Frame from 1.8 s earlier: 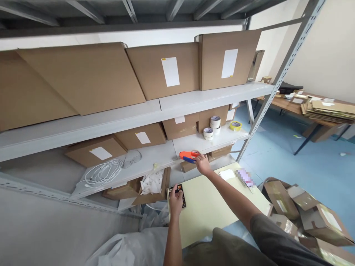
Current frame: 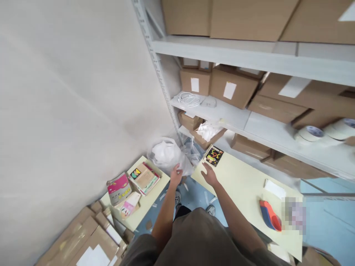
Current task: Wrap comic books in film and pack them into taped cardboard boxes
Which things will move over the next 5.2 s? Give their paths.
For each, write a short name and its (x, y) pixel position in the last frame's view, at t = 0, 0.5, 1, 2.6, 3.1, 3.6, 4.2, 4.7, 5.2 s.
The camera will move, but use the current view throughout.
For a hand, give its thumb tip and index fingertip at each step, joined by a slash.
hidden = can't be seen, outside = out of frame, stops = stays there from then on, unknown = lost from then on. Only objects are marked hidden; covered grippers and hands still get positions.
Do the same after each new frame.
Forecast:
black comic book: (214, 156) (214, 156) (214, 156) (214, 156) (214, 156) (214, 156) (214, 156) (213, 153) (206, 157)
translucent wrapping film sheet: hidden hidden (154, 147) (211, 180) (238, 183) (233, 184) (233, 179) (235, 181) (235, 181)
left hand: (182, 170)/(181, 164) (155, 156)/(154, 153) (146, 151)/(147, 148) (199, 168)/(196, 170) (224, 170)/(226, 164) (218, 186)/(221, 181) (223, 182)/(227, 175) (208, 158)/(207, 152) (200, 158)/(201, 157)
right hand: (202, 171)/(202, 163) (169, 158)/(169, 152) (167, 157)/(166, 152) (238, 181)/(234, 184) unknown

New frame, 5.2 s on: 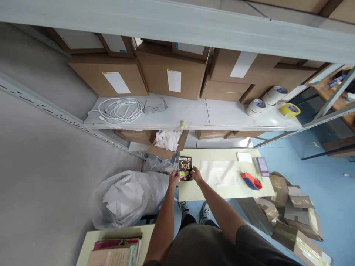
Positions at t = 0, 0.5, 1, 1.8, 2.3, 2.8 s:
black comic book: (185, 168) (208, 173) (208, 173) (225, 169) (224, 169) (216, 172)
translucent wrapping film sheet: (219, 173) (219, 173) (219, 173) (225, 167) (222, 168) (215, 171)
left hand: (180, 174)/(180, 171) (202, 178)/(200, 174) (204, 177)/(202, 176) (231, 177)/(228, 174) (227, 183)/(229, 178) (214, 179)/(211, 172)

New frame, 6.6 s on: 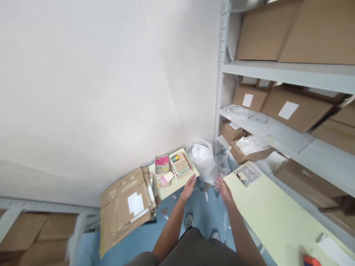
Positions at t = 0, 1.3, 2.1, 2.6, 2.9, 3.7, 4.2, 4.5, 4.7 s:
small cardboard box with white labels: (131, 206) (106, 212) (133, 189) (222, 186) (270, 196) (279, 183) (278, 191) (301, 200) (306, 213)
left hand: (196, 178)/(196, 175) (114, 223)/(114, 220) (130, 198)/(134, 188) (201, 184)/(202, 174) (237, 186)/(238, 177) (250, 179)/(254, 174) (252, 186)/(250, 176) (280, 198)/(271, 184) (283, 187)/(274, 175)
right hand: (222, 180)/(218, 176) (131, 211)/(134, 205) (164, 191)/(167, 185) (234, 204)/(235, 198) (276, 228)/(277, 217) (281, 220)/(286, 217) (254, 212)/(262, 202) (278, 222)/(280, 210) (291, 237)/(289, 227)

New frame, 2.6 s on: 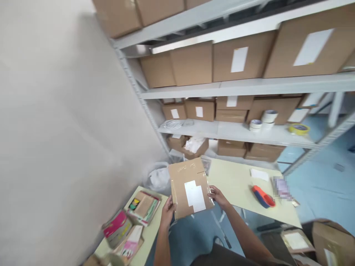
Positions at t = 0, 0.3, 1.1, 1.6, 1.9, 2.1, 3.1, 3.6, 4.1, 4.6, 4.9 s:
small cardboard box with white labels: (190, 188) (220, 169) (222, 158) (224, 163) (234, 159) (240, 164) (236, 160) (235, 160) (234, 162) (232, 164) (229, 164)
left hand: (177, 204)/(174, 195) (203, 180)/(201, 173) (209, 168)/(210, 163) (213, 172)/(209, 166) (228, 167)/(221, 162) (226, 159)/(218, 155) (223, 165)/(219, 161) (224, 167)/(222, 166) (223, 164)/(215, 154) (224, 165)/(223, 161) (222, 162)/(217, 159)
right hand: (208, 195)/(207, 190) (236, 187)/(233, 180) (237, 180)/(238, 176) (225, 190)/(224, 178) (237, 182)/(233, 174) (246, 186)/(242, 180) (243, 170)/(242, 168) (244, 168)/(244, 167) (242, 172)/(244, 170) (238, 176)/(241, 168) (238, 175)/(241, 168)

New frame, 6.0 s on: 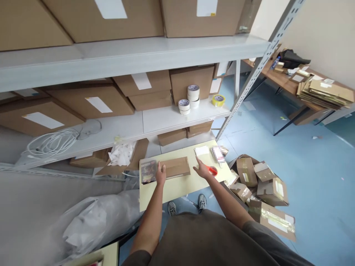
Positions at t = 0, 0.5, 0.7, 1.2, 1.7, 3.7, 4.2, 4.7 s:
orange and blue tape dispenser: (212, 171) (208, 170) (208, 170) (206, 165) (193, 172) (186, 172) stops
small cardboard box with white labels: (175, 168) (182, 177) (182, 173) (188, 170) (183, 171) (189, 172) stops
left hand: (164, 165)/(159, 162) (168, 180)/(163, 177) (169, 173)/(165, 171) (177, 167)/(173, 165) (176, 168)/(170, 166) (176, 171)/(176, 174) (178, 181)/(177, 170) (181, 180)/(179, 170)
right hand: (194, 167)/(195, 157) (209, 176)/(207, 174) (207, 176)/(207, 173) (207, 170)/(207, 168) (194, 175)/(194, 173) (184, 175)/(187, 172) (184, 175)/(187, 173) (188, 174)/(191, 172)

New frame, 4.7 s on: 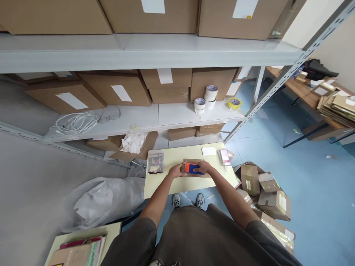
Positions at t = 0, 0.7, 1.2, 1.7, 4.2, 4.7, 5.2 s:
orange and blue tape dispenser: (193, 168) (228, 169) (234, 168) (221, 169) (216, 174) stops
small cardboard box with white labels: (196, 168) (200, 167) (200, 167) (199, 167) (187, 160) (188, 165) (189, 168)
left hand: (185, 176)/(185, 166) (189, 175)/(189, 163) (190, 174)/(189, 161) (190, 174)/(188, 161) (180, 171)/(172, 163) unknown
right hand: (193, 171)/(197, 169) (223, 172)/(227, 171) (230, 171)/(233, 168) (217, 172)/(218, 172) (201, 170)/(200, 160) (203, 178)/(200, 168) (205, 181)/(201, 170)

